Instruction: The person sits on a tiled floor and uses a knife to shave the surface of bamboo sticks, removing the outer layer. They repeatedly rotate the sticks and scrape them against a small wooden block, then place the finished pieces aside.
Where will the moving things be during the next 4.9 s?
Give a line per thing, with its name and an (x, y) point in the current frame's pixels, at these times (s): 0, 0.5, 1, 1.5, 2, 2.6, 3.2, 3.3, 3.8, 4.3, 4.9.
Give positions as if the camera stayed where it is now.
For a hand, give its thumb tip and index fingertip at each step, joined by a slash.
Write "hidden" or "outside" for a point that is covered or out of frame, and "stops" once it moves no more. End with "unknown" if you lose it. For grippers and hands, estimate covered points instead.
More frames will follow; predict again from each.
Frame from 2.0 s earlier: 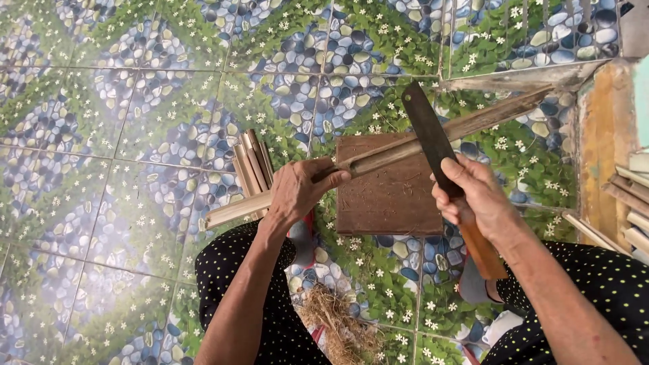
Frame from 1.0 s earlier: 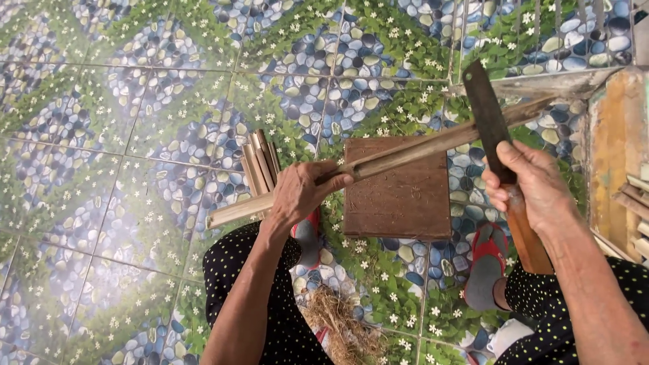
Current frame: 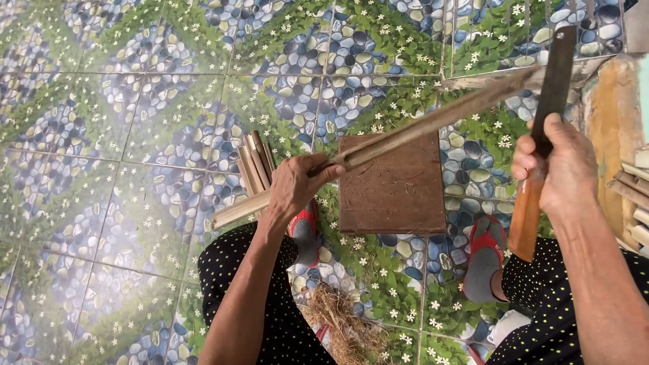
long split bamboo stick: (377, 147) (397, 147) (403, 136) (386, 141) (385, 148) (401, 143) (375, 148) (366, 152) (378, 159) (372, 154) (356, 149)
knife with orange wooden handle: (540, 147) (416, 209) (427, 203) (475, 170) (476, 170) (428, 203) (518, 155) (517, 154) (432, 206) (462, 185) (496, 161)
left hand: (342, 171)/(323, 183) (365, 176)/(356, 164) (365, 172)/(358, 156) (358, 172)/(350, 160) (358, 177)/(349, 159) (363, 177)/(354, 162) (344, 170)/(345, 165) (343, 167)/(343, 168) (362, 168)/(360, 167) (352, 165)/(350, 161) (334, 157)/(330, 163)
right hand: (544, 117)/(529, 127) (402, 182)/(393, 194) (413, 177)/(401, 186) (457, 147)/(447, 154) (460, 143)/(449, 150) (420, 179)/(409, 184) (521, 125)/(508, 132) (513, 127)/(503, 134) (418, 177)/(410, 187) (447, 156)/(438, 165) (492, 134)/(479, 140)

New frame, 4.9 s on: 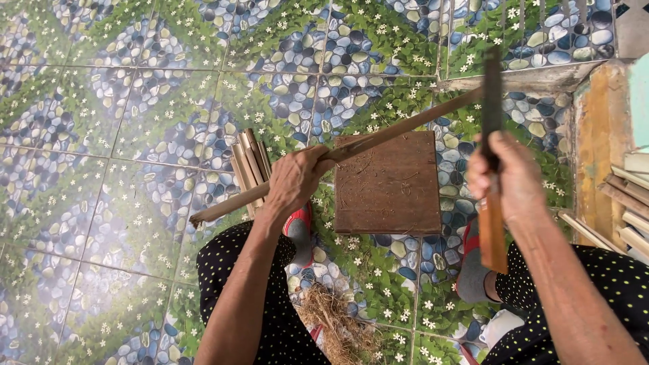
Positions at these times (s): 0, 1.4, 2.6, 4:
long split bamboo stick: (353, 148) (379, 153) (362, 138) (380, 147)
knife with orange wooden handle: (492, 162) (432, 193) (557, 151) (519, 162)
left hand: (330, 156)/(327, 161) (360, 166)/(353, 161) (332, 166)/(324, 156) (335, 168)/(340, 146)
right hand: (488, 135)/(475, 140) (427, 170)/(413, 146) (561, 115)/(550, 120) (516, 131)/(508, 115)

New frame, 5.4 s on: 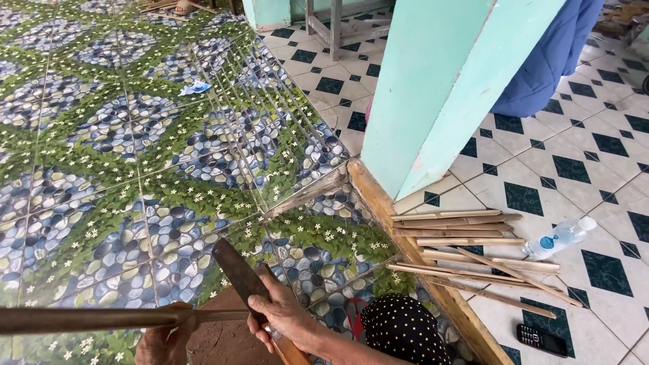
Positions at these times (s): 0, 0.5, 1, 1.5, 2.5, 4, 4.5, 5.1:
long split bamboo stick: (152, 318) (167, 324) (165, 307) (119, 338) outside outside outside outside
knife with orange wooden handle: (262, 309) (258, 327) (302, 297) (288, 318) (280, 330) (299, 315) (286, 324) (260, 359)
left hand: (192, 321)/(184, 312) (199, 316)/(194, 315) (198, 297)/(200, 298) (138, 326)/(144, 324) (154, 351)/(152, 348) (143, 351)/(145, 346) (133, 360)/(133, 352) (144, 357)/(143, 356)
right hand: (249, 301)/(246, 288) (245, 315)/(248, 298) (273, 294)/(283, 270) (251, 318)/(264, 297) (274, 342)/(273, 339) (294, 322)/(293, 316) (272, 312)/(278, 313) (241, 339)/(248, 349)

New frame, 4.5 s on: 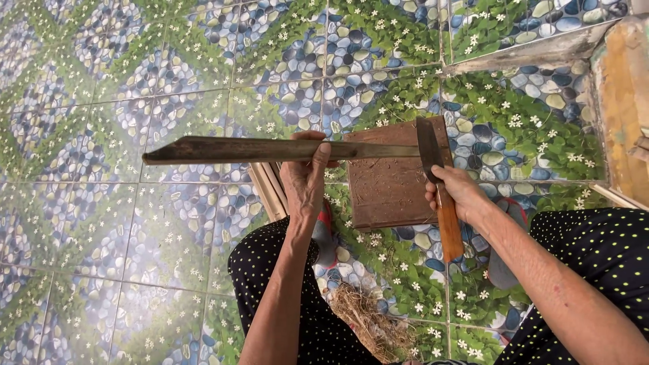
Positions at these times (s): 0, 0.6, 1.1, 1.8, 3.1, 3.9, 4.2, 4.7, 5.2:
long split bamboo stick: (304, 150) (309, 152) (310, 153) (294, 146) (310, 149) (317, 150) (319, 150) (319, 155) (318, 158)
knife with orange wooden handle: (439, 186) (414, 201) (420, 192) (431, 183) (402, 194) (410, 191) (411, 184) (415, 183) (406, 185)
left hand: (327, 141)/(325, 135) (335, 142)/(331, 143) (331, 143)/(332, 141) (306, 142)/(297, 136) (321, 144)/(310, 143) (327, 146)/(316, 145) (326, 147)/(315, 145) (315, 155)/(304, 151) (304, 159)/(297, 156)
right hand: (432, 168)/(433, 172) (404, 175)/(406, 187) (407, 170)/(411, 180) (420, 163)/(418, 172) (392, 169)/(395, 183) (396, 166)/(401, 178) (399, 163)/(398, 175) (397, 162)/(398, 169) (390, 164)/(389, 172)

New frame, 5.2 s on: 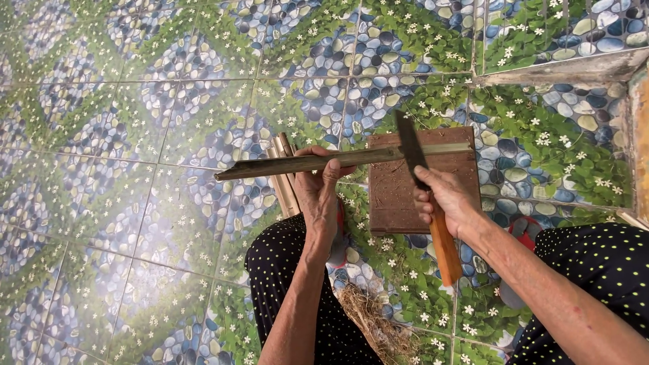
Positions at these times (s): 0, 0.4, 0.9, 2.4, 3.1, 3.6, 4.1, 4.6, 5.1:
knife with orange wooden handle: (428, 194) (419, 200) (431, 197) (439, 196) (432, 198) (437, 199) (445, 184) stops
left hand: (333, 158)/(326, 154) (335, 158)/(329, 156) (332, 157)/(327, 152) (335, 155)/(331, 156) (335, 156)/(333, 157) (339, 156)/(335, 158) (345, 159)/(341, 158) stops
right hand: (414, 171)/(411, 179) (412, 176)/(409, 185) (419, 173)/(417, 181) (424, 171)/(423, 184) (420, 170)/(417, 182) (425, 171)/(423, 183) (429, 162)/(431, 172) (429, 164)/(428, 172) (427, 163)/(425, 170)

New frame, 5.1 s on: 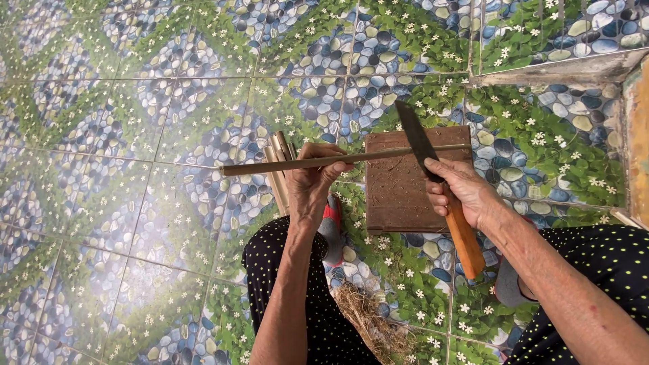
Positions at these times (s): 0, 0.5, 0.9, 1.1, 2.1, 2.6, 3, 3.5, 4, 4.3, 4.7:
long split bamboo stick: (349, 158) (350, 160) (352, 162) (348, 163) (360, 164) (349, 162) (339, 162) (350, 168) stops
knife with orange wooden handle: (439, 186) (440, 188) (436, 193) (436, 190) (415, 203) (440, 191) (405, 193) (424, 181) stops
left hand: (342, 160)/(341, 157) (328, 156)/(323, 156) (332, 158)/(323, 162) (328, 160)/(320, 165) (342, 160)/(333, 165) (327, 157)/(321, 162) (321, 162)/(321, 161) (345, 168)/(345, 165) stops
right hand: (425, 162)/(422, 169) (425, 167)/(427, 174) (421, 172)/(421, 179) (423, 170)/(421, 175) (408, 177)/(406, 184) (427, 170)/(424, 176) (409, 200)/(401, 198) (433, 197)/(427, 179) (429, 195)/(424, 190) (431, 200)/(433, 199) (433, 195)/(426, 193)

